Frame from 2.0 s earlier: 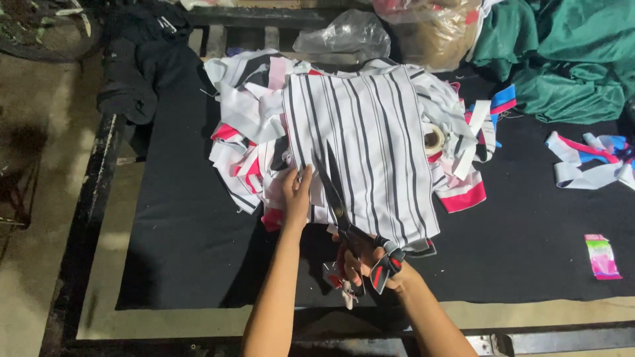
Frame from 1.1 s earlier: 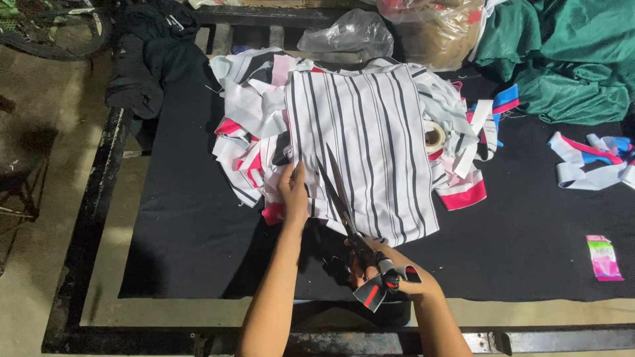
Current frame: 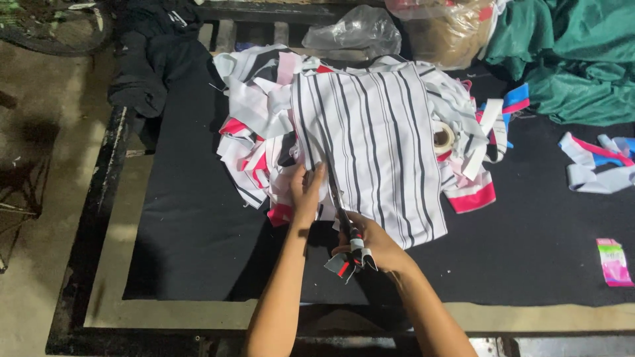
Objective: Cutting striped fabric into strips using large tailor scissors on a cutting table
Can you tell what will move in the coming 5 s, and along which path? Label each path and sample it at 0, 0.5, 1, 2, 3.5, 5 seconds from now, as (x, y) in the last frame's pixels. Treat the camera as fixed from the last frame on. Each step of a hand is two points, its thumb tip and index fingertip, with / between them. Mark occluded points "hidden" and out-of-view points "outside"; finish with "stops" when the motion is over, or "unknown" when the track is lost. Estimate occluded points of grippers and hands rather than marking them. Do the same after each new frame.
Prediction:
right hand: (332, 255)/(331, 216) (337, 251)/(329, 228) (338, 240)/(334, 227) (334, 243)/(327, 230) (328, 228)/(328, 216) (325, 225)/(325, 218)

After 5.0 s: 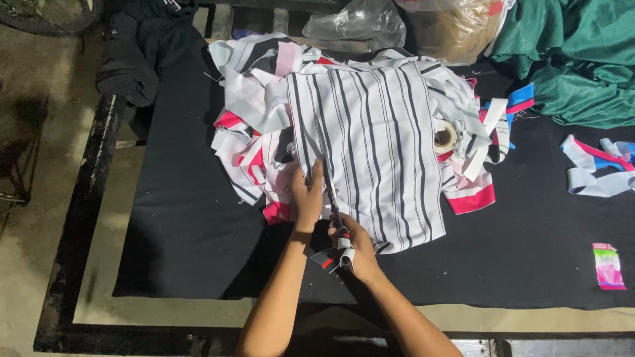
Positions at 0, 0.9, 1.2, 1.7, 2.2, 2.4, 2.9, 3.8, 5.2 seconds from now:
large tailor scissors: (334, 206) (334, 205) (334, 205) (334, 205) (335, 204) (335, 204) (336, 203) (386, 246) (460, 165)
left hand: (320, 161)/(319, 160) (320, 161)/(319, 158) (321, 162)/(318, 159) (322, 161)/(319, 159) (320, 162)/(319, 158) (321, 162)/(318, 158) (323, 161)/(320, 159) (308, 162)/(303, 156) (331, 173)/(316, 165)
right hand: (323, 228)/(322, 219) (322, 227)/(323, 221) (326, 226)/(327, 219) (322, 226)/(324, 219) (326, 228)/(327, 219) (327, 228)/(329, 219) (326, 231)/(329, 222) (398, 293)/(391, 263) (402, 236)/(411, 210)

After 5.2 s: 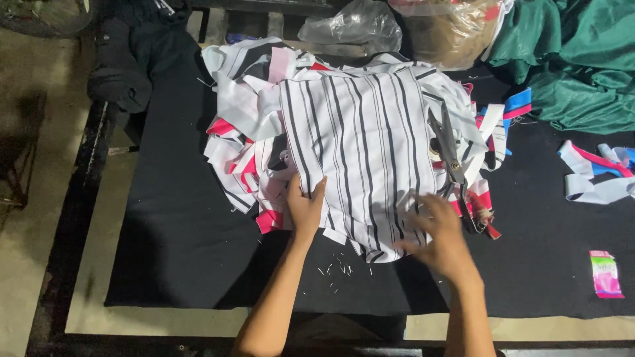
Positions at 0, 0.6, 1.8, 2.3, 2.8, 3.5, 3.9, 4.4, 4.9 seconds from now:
large tailor scissors: (455, 171) (455, 171) (455, 171) (455, 171) (455, 171) (455, 171) (456, 173) (452, 170) (473, 161)
left hand: (325, 181)/(310, 172) (332, 185)/(318, 179) (321, 187)/(311, 179) (325, 179)/(314, 175) (310, 179)/(307, 176) (307, 174)/(304, 175) (311, 172)/(302, 165) (305, 176)/(291, 176) (307, 177)/(292, 174)
right hand: (397, 246)/(405, 220) (416, 233)/(415, 230) (404, 211)/(400, 203) (390, 227)/(389, 216) (394, 211)/(395, 203) (434, 199)/(454, 186) (447, 216)/(468, 194) (441, 210)/(460, 189) (448, 230)/(477, 186)

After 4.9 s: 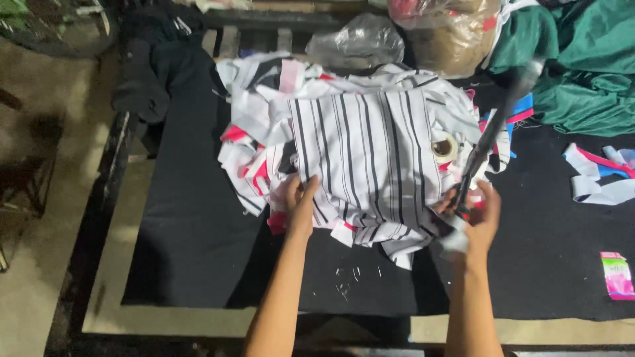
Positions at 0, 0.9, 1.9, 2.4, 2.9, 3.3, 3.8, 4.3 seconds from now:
large tailor scissors: (477, 161) (367, 220) (358, 225) (342, 219) (332, 212) stops
left hand: (317, 177)/(302, 176) (308, 174)/(298, 158) (306, 171)/(295, 154) (319, 178)/(297, 155) (309, 170)/(303, 165) (311, 177)/(311, 176) (308, 175)/(303, 176) (305, 181)/(309, 183)
right hand: (456, 226)/(483, 183) (405, 243)/(356, 226) (380, 269)/(375, 277) (342, 253)/(340, 236) (326, 254)/(326, 229) (328, 254)/(334, 223) (334, 242)/(332, 231) (334, 247)/(334, 234)

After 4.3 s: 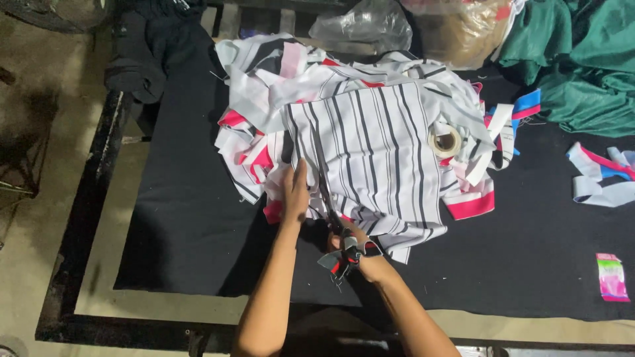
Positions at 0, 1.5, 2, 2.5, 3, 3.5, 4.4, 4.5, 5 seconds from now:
large tailor scissors: (328, 205) (325, 201) (325, 201) (325, 201) (325, 201) (325, 202) (325, 202) (326, 203) (396, 252)
left hand: (301, 168)/(305, 170) (307, 167)/(303, 163) (307, 169)/(305, 166) (305, 172)/(303, 165) (306, 171)/(303, 165) (307, 173)/(304, 166) (307, 171)/(306, 165) (305, 170)/(305, 165) (303, 159)/(289, 165)
right hand: (328, 236)/(329, 223) (322, 230)/(317, 225) (322, 228)/(317, 225) (320, 229)/(317, 223) (318, 232)/(319, 224) (319, 233)/(321, 225) (319, 235)/(320, 226) (321, 234)/(322, 222) (401, 284)/(396, 253)

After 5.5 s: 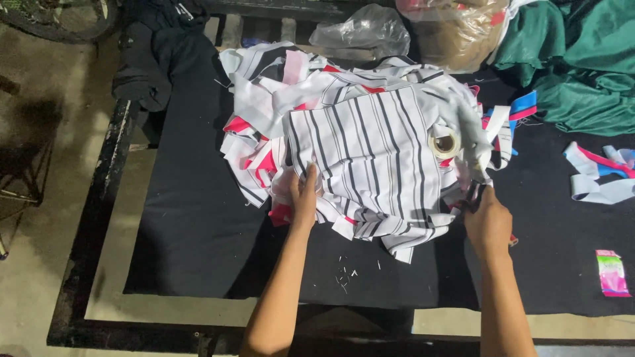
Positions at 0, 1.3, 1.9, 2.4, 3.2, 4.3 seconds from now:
white fabric piece with black stripes: (367, 167) (388, 208) (404, 197) (389, 205) (370, 219) (373, 228)
left hand: (312, 175)/(303, 172) (341, 196)/(335, 191) (342, 168)/(340, 137) (355, 189)/(339, 196) (331, 180)/(323, 188) (331, 183)/(331, 175)
right hand: (465, 209)/(479, 201) (442, 207)/(439, 206) (446, 222)/(447, 209) (419, 192)/(427, 181) (387, 218)/(388, 224) (416, 222)/(415, 214)

